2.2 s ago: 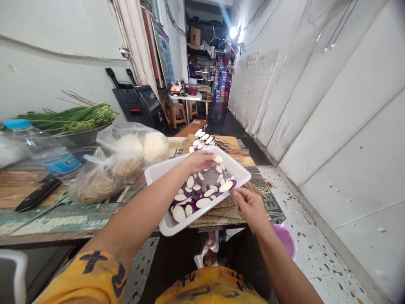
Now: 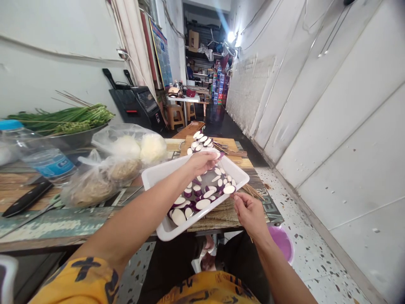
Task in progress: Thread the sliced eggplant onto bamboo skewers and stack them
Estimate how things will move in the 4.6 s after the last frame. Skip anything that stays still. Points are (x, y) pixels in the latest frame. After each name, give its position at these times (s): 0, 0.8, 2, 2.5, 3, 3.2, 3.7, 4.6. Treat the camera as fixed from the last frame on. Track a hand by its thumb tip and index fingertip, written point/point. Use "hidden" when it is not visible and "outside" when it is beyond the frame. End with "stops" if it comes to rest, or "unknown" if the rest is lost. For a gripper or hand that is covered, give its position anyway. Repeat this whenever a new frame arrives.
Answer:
bamboo skewer: (234, 195) (234, 189) (236, 185) (233, 192) stops
eggplant slice: (229, 189) (230, 184) (232, 179) (229, 187) (230, 189) stops
eggplant slice: (217, 155) (218, 155) (231, 172) (226, 180) (227, 182) stops
left hand: (218, 156)/(218, 156) (220, 156)/(219, 156) (213, 169)/(211, 171) (218, 155)/(220, 152) (217, 154)/(219, 153) (217, 155)/(218, 155) (218, 156)/(219, 156) (220, 157)/(218, 158)
right hand: (235, 196)/(229, 195) (236, 191)/(231, 193) (239, 185)/(235, 184) (236, 193)/(231, 194) (237, 195)/(232, 195) (237, 195)/(232, 195) (237, 196)/(232, 198) (240, 197)/(234, 199)

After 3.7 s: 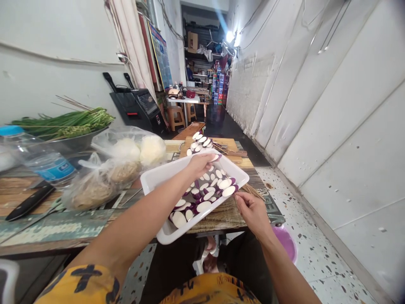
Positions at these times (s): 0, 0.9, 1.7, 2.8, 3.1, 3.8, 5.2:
bamboo skewer: (234, 193) (235, 194) (233, 192) (233, 184) (238, 186) (235, 192) (231, 194)
eggplant slice: (229, 191) (231, 192) (229, 190) (229, 179) (235, 180) (231, 187) (227, 191)
eggplant slice: (225, 183) (226, 185) (226, 183) (227, 172) (233, 173) (228, 180) (223, 184)
eggplant slice: (215, 158) (216, 159) (217, 160) (223, 165) (230, 165) (223, 174) (218, 178)
left hand: (217, 156)/(218, 156) (219, 157)/(218, 158) (220, 158)/(219, 160) (219, 157)/(220, 161) (209, 178)/(209, 173) (214, 164)/(213, 162) (215, 158)/(214, 157)
right hand: (237, 196)/(231, 198) (239, 197)/(234, 200) (237, 195)/(232, 201) (236, 186)/(232, 186) (241, 188)/(238, 185) (238, 193)/(234, 194) (235, 196)/(231, 200)

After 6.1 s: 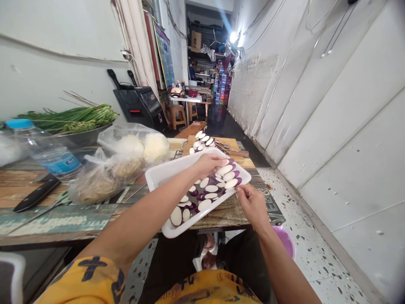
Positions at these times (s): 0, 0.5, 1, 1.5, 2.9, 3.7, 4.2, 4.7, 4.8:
bamboo skewer: (235, 187) (237, 186) (237, 189) (238, 189) (236, 158) (208, 139) (216, 143) hidden hidden
eggplant slice: (232, 183) (233, 182) (232, 186) (233, 185) (232, 156) (204, 138) (210, 142) hidden hidden
eggplant slice: (229, 177) (231, 174) (229, 178) (230, 177) (229, 151) (201, 135) (206, 139) hidden hidden
eggplant slice: (225, 170) (227, 167) (224, 171) (225, 170) (224, 146) (199, 134) (203, 137) hidden hidden
eggplant slice: (226, 161) (227, 158) (218, 151) (221, 151) (221, 142) (197, 131) (200, 135) hidden hidden
left hand: (230, 162)/(227, 162) (231, 159)/(231, 158) (219, 151)/(219, 150) (223, 152)/(223, 152) (219, 184)/(215, 184) (212, 187)/(212, 187) (195, 175)/(196, 171) (204, 182)/(205, 178) (206, 181)/(206, 179)
right hand: (239, 189)/(234, 190) (241, 188)/(236, 186) (241, 192)/(236, 191) (242, 191)/(237, 189) (239, 159)/(236, 161) (209, 140)/(213, 142) (242, 182)/(244, 181) (239, 178)/(244, 180) (239, 178)/(244, 179)

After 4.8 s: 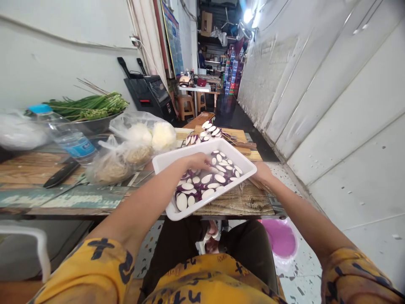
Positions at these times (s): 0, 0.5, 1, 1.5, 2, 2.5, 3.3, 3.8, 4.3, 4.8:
bamboo skewer: hidden (252, 161) (244, 167) (233, 178) (231, 177) (232, 181) (240, 171) (236, 183) stops
eggplant slice: hidden hidden (212, 154) (215, 148) (216, 149) (217, 149) (234, 166) (228, 178) stops
left hand: (211, 171)/(211, 169) (215, 171)/(217, 169) (218, 159)/(219, 157) (217, 149)/(220, 147) (217, 148)/(218, 148) (218, 149)/(221, 150) (222, 182)/(223, 179) (220, 151)/(221, 149) (217, 147)/(216, 146) (219, 145)/(218, 144)
right hand: (244, 170)/(250, 171) (250, 163)/(251, 166) (247, 162)/(245, 159) (237, 185)/(232, 178) (235, 185)/(230, 178) (235, 185)/(230, 179) (241, 174)/(238, 171) (237, 187)/(232, 184) stops

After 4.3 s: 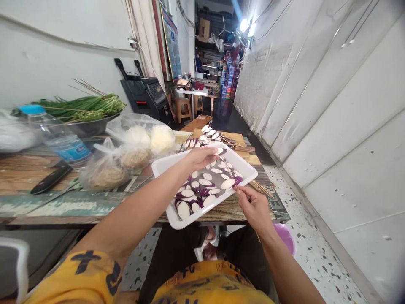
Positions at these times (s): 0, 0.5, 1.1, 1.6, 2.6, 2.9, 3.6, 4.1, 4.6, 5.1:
bamboo skewer: (235, 188) (235, 188) (234, 186) (235, 176) (238, 189) (237, 190) (236, 190) stops
eggplant slice: (228, 183) (229, 182) (226, 179) (228, 168) (231, 184) (230, 185) (229, 185) (230, 185) (227, 184) (227, 182)
eggplant slice: (219, 151) (220, 149) (222, 152) (228, 160) (228, 176) (227, 177) (227, 176) (227, 177) (226, 176) (226, 173)
left hand: (218, 151)/(217, 150) (220, 149)/(219, 148) (222, 152)/(222, 150) (228, 157)/(229, 159) (222, 165)/(220, 165) (219, 155)/(220, 156) (218, 153)/(220, 154) (218, 153)/(220, 154) (221, 153)/(223, 154) (222, 154)/(224, 155)
right hand: (238, 192)/(233, 189) (237, 190)/(232, 189) (234, 187)/(230, 185) (236, 175)/(231, 173) (240, 191)/(235, 188) (239, 192)/(234, 191) (238, 191)/(232, 190) (238, 191)/(232, 190) (236, 191)/(231, 190) (234, 188)/(229, 187)

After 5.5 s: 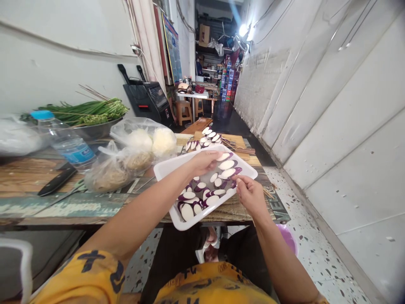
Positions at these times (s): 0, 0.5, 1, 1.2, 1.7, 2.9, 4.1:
bamboo skewer: (236, 179) (248, 181) (240, 190) (238, 191) (236, 190) (234, 189) (235, 185)
eggplant slice: (229, 172) (242, 173) (231, 184) (230, 185) (228, 185) (226, 185) (228, 178)
eggplant slice: (227, 165) (241, 164) (228, 177) (228, 178) (225, 176) (225, 176) (226, 169)
eggplant slice: (223, 157) (238, 156) (223, 169) (222, 170) (220, 169) (220, 168) (222, 161)
left hand: (225, 153)/(226, 156) (219, 182)/(222, 175) (219, 159)/(221, 157) (218, 157)/(220, 157) stops
right hand: (236, 179)/(232, 178) (250, 179)/(244, 178) (240, 190)/(235, 187) (238, 191)/(233, 189) (236, 190)/(231, 189) (236, 189)/(231, 189) (235, 183)/(230, 183)

